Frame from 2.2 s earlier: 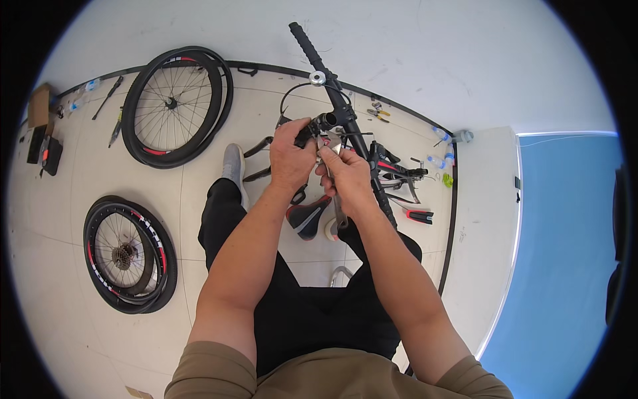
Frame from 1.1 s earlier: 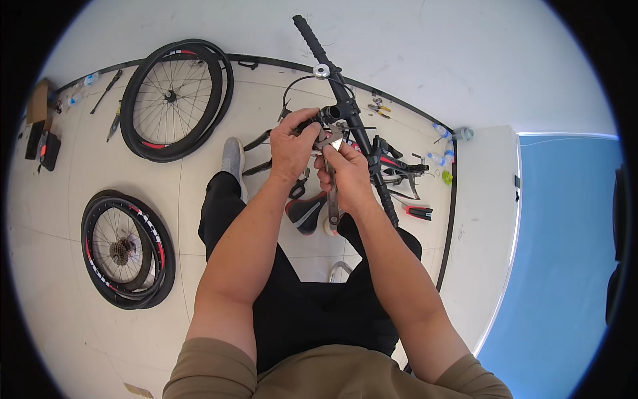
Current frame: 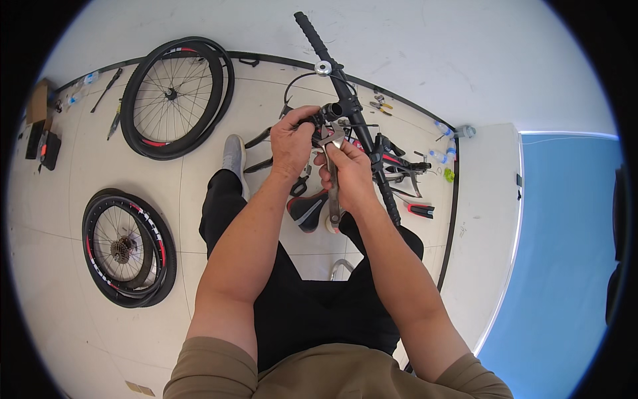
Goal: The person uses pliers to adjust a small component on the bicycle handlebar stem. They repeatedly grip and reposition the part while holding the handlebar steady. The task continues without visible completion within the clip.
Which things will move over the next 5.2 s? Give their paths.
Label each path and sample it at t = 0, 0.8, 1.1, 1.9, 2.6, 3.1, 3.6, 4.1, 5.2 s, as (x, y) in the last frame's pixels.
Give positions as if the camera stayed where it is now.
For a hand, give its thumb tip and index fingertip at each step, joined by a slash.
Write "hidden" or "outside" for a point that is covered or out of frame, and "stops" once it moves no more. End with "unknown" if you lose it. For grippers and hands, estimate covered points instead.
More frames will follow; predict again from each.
left hand: (309, 127)/(318, 109) (318, 122)/(318, 110) (320, 122)/(319, 111) (321, 122)/(319, 110) (322, 121)/(321, 108) (321, 121)/(321, 109) (320, 120)/(321, 107) (308, 129)/(319, 108) (315, 124)/(320, 109)

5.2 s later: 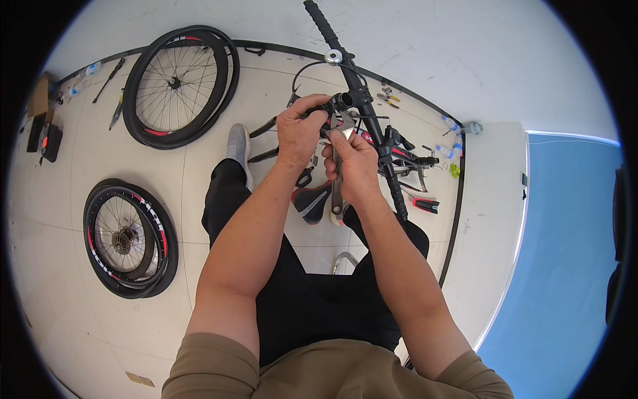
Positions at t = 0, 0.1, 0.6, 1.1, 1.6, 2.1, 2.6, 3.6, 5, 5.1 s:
silver adjustable wrench: (338, 166) (338, 166) (338, 166) (339, 165) (343, 156) (344, 151) (343, 147) (338, 167) stops
right hand: (333, 132)/(333, 141) (333, 132)/(333, 142) (337, 133)/(331, 139) (335, 135)/(332, 141) (335, 136)/(333, 142) (338, 139)/(338, 136) (338, 143)/(338, 135) (339, 140)/(331, 141) (345, 137)/(330, 135) (346, 137)/(330, 134)

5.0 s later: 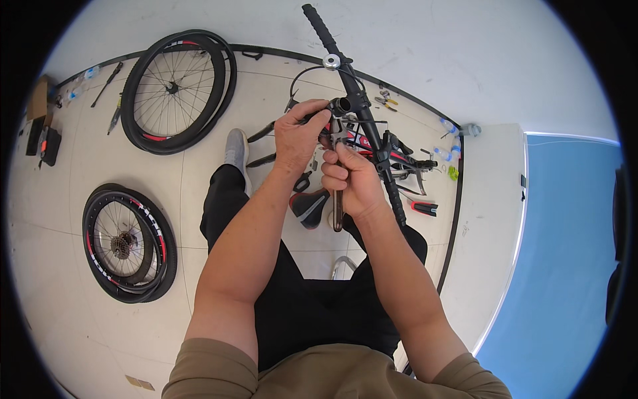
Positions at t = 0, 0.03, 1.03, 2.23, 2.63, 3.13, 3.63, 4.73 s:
silver adjustable wrench: (338, 174) (338, 174) (341, 175) (339, 174) (344, 173) (336, 171) (339, 152) (339, 178)
right hand: (342, 143)/(327, 140) (343, 143)/(328, 140) (343, 141)/(329, 141) (341, 142)/(330, 143) (343, 140)/(330, 143) (334, 144)/(330, 150) (332, 145)/(331, 142) (333, 158)/(330, 165)

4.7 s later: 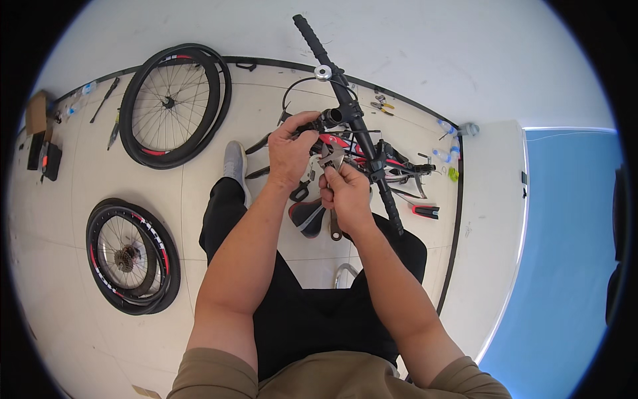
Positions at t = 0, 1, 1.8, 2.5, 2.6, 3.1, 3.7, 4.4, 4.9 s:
silver adjustable wrench: (334, 189) (334, 185) (333, 185) (330, 182) (330, 182) (330, 182) (330, 183) (333, 169) (335, 161)
right hand: (327, 169)/(325, 176) (330, 152)/(325, 162) (330, 154)/(321, 161) (328, 151)/(322, 158) (328, 151)/(322, 158) (327, 151)/(323, 159) (326, 152)/(317, 155) (324, 153)/(324, 154) (328, 155)/(332, 144)

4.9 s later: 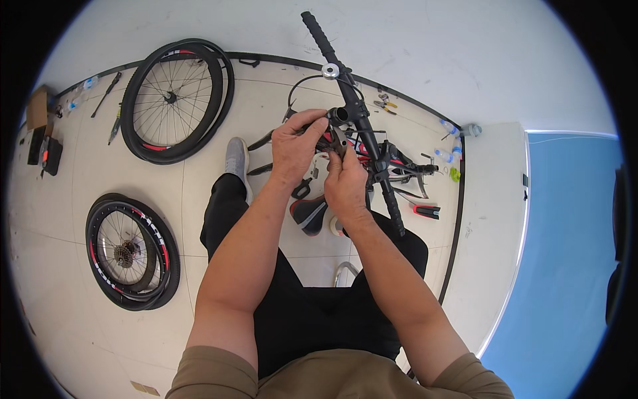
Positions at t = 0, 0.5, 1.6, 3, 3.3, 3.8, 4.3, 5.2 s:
silver adjustable wrench: (340, 160) (336, 185) (339, 185) (339, 185) (339, 185) (338, 184) (340, 182) (340, 172)
right hand: (333, 154)/(337, 142) (335, 158)/(328, 165) (338, 149)/(322, 155) (338, 150)/(324, 157) (338, 150)/(323, 155) (336, 148)/(321, 154) (337, 145)/(320, 153) (327, 149)/(331, 149)

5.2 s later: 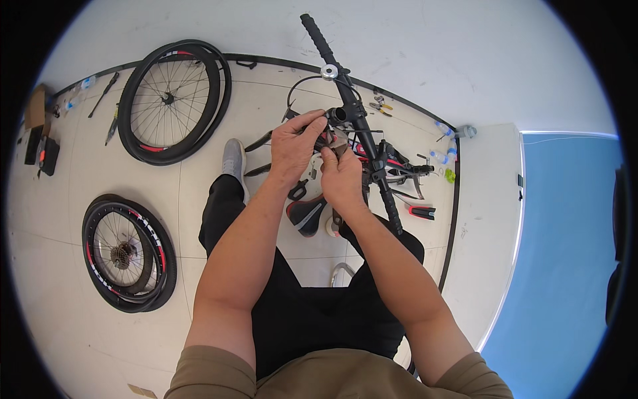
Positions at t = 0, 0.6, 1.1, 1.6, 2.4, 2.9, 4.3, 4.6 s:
left hand: (324, 121)/(323, 112) (317, 123)/(320, 110) (316, 130)/(321, 112) (321, 133)/(324, 113) (325, 132)/(324, 110) stops
right hand: (324, 149)/(327, 150) (327, 150)/(332, 148) (337, 147)/(330, 155) (343, 149)/(330, 162) (342, 145)/(326, 157) (343, 144)/(323, 158) (333, 146)/(322, 154) (331, 142)/(324, 159)

